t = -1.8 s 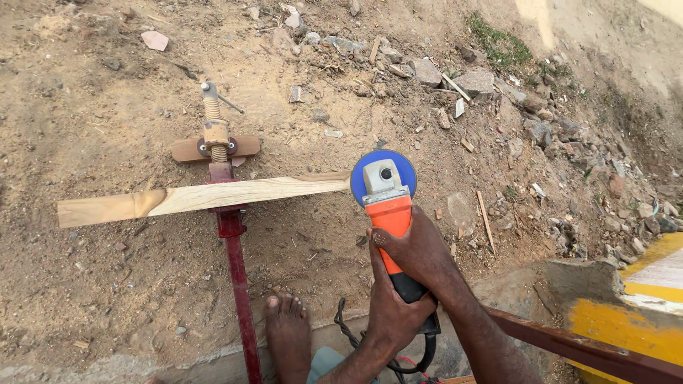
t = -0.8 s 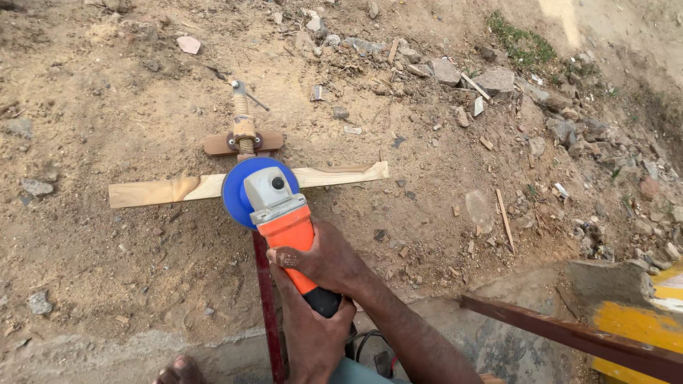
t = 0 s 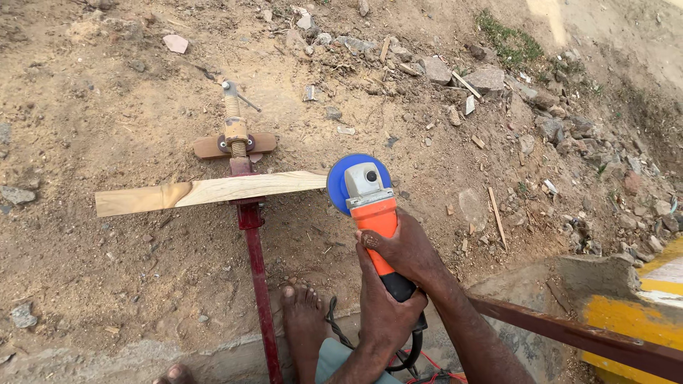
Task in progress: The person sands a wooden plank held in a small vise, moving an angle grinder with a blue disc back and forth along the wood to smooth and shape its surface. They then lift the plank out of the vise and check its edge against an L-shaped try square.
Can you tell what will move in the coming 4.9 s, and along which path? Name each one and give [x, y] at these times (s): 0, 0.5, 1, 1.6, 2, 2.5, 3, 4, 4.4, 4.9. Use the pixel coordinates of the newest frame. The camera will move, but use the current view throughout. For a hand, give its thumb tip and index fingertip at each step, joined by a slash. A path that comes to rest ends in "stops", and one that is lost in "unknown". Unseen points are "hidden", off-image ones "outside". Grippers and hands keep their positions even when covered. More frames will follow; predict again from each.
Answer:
orange angle grinder with blue disc: [376, 221] [405, 215] [439, 213] [310, 233] [382, 225] [426, 212] [389, 218] [439, 211] [398, 209] [426, 211]
left hand: [423, 290]/[354, 237] [455, 288]/[390, 230] [487, 298]/[417, 228] [370, 296]/[292, 255] [430, 295]/[361, 240] [474, 291]/[407, 228] [448, 286]/[373, 240] [484, 292]/[413, 228] [449, 273]/[380, 227] [474, 284]/[405, 225]
right hand: [363, 237]/[373, 220] [390, 232]/[413, 214] [420, 229]/[451, 213] [293, 255]/[301, 239] [366, 240]/[376, 231] [409, 228]/[441, 211] [376, 238]/[386, 219] [417, 227]/[434, 209] [383, 224]/[393, 214] [409, 227]/[426, 212]

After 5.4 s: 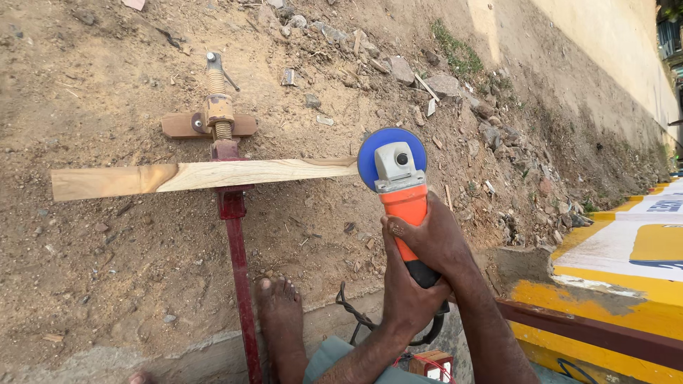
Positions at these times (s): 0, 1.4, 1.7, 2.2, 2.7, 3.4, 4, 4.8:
orange angle grinder with blue disc: [407, 208] [395, 211] [403, 209] [389, 207] [398, 209] [395, 207] [412, 212] [404, 215]
left hand: [451, 276]/[387, 220] [440, 278]/[374, 226] [447, 278]/[386, 225] [434, 274]/[369, 225] [442, 273]/[377, 222] [443, 271]/[375, 220] [454, 280]/[392, 223] [450, 280]/[384, 227]
right hand: [389, 223]/[404, 202] [381, 226]/[396, 208] [387, 224]/[411, 207] [374, 224]/[383, 209] [385, 222]/[396, 206] [380, 221]/[391, 207] [397, 223]/[411, 209] [389, 229]/[401, 214]

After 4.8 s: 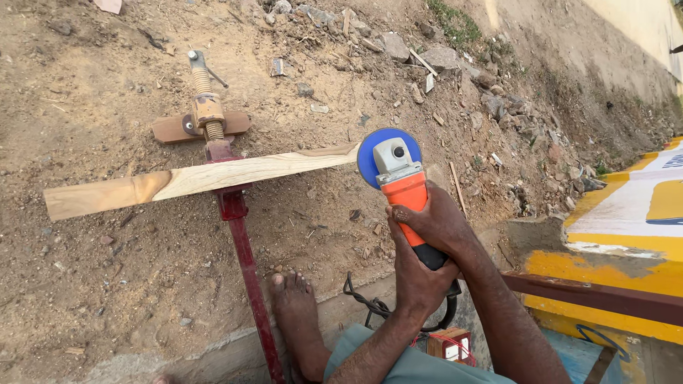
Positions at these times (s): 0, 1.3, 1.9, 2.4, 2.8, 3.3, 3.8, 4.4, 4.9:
orange angle grinder with blue disc: [408, 195] [393, 196] [382, 195] [391, 191] [376, 193] [395, 188] [369, 190] [389, 189] [401, 186]
left hand: [460, 258]/[388, 210] [447, 267]/[378, 218] [434, 258]/[364, 214] [443, 263]/[374, 214] [432, 251]/[358, 207] [450, 252]/[380, 206] [430, 246]/[353, 206] [447, 247]/[372, 206] [459, 249]/[388, 203]
right hand: [393, 212]/[405, 195] [379, 218]/[412, 200] [369, 214]/[382, 193] [374, 214]/[403, 192] [362, 211]/[372, 190] [377, 207]/[408, 189] [356, 211]/[361, 189] [375, 207]/[391, 188] [385, 206]/[418, 186]

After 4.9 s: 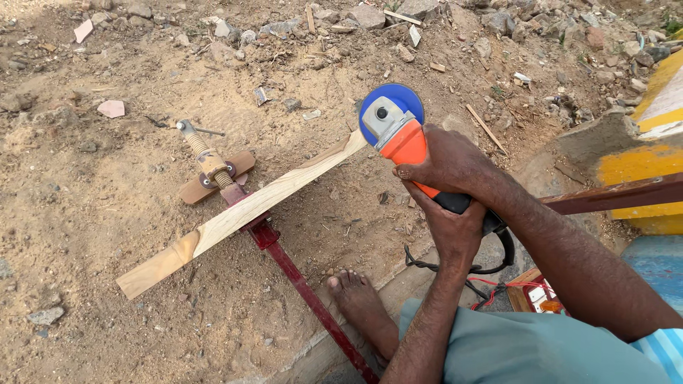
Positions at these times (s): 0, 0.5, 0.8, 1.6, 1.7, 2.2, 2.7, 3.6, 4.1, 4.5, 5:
orange angle grinder with blue disc: [409, 149] [379, 174] [404, 163] [393, 163] [397, 164] [430, 142] [363, 178] [369, 183] [370, 175] [279, 241] [335, 218]
left hand: [488, 189]/[404, 170] [457, 205]/[373, 198] [479, 200]/[396, 186] [470, 195]/[384, 185] [473, 195]/[390, 184] [506, 191]/[418, 164] [433, 214]/[353, 203] [442, 217]/[360, 207] [444, 217]/[355, 201] [371, 263]/[275, 271] [412, 253]/[327, 245]
right hand: [400, 175]/[428, 141] [376, 199]/[380, 166] [395, 187]/[406, 157] [386, 186]/[390, 160] [391, 186]/[395, 159] [421, 167]/[446, 137] [355, 198]/[354, 182] [360, 205]/[364, 185] [360, 199]/[363, 179] [276, 270]/[275, 241] [326, 242]/[326, 216]

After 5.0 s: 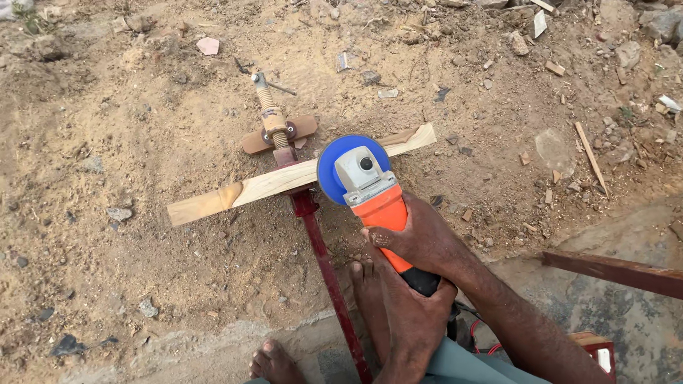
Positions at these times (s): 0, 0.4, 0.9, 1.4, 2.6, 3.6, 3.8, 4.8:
orange angle grinder with blue disc: [383, 213] [392, 208] [343, 225] [397, 201] [421, 195] [424, 192] [429, 188] [404, 197]
left hand: [453, 277]/[367, 237] [452, 278]/[372, 235] [420, 284]/[333, 255] [467, 267]/[382, 230] [487, 265]/[401, 217] [492, 257]/[404, 216] [502, 254]/[411, 213] [473, 256]/[380, 217]
right hand: [367, 235]/[375, 207] [373, 229]/[382, 204] [332, 250]/[350, 215] [383, 219]/[398, 194] [399, 217]/[419, 193] [407, 211]/[417, 189] [416, 210]/[428, 187] [389, 219]/[394, 200]

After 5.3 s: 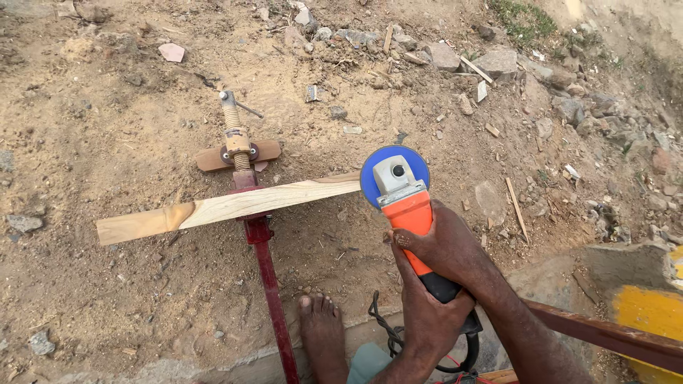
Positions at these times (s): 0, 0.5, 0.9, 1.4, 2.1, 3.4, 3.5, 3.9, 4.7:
orange angle grinder with blue disc: [411, 215] [300, 250] [373, 234] [423, 216] [330, 238] [437, 207] [440, 207] [412, 218] [382, 239]
left hand: [475, 286]/[395, 237] [377, 310]/[281, 273] [432, 304]/[352, 252] [484, 291]/[407, 238] [401, 300]/[314, 265] [495, 285]/[418, 228] [503, 285]/[425, 228] [469, 307]/[382, 242] [435, 307]/[358, 257]
right hand: [397, 237]/[412, 216] [288, 277]/[293, 243] [357, 254]/[366, 232] [407, 235]/[424, 213] [317, 263]/[324, 235] [419, 227]/[438, 203] [423, 227]/[446, 205] [388, 239]/[399, 219] [363, 257]/[375, 238]

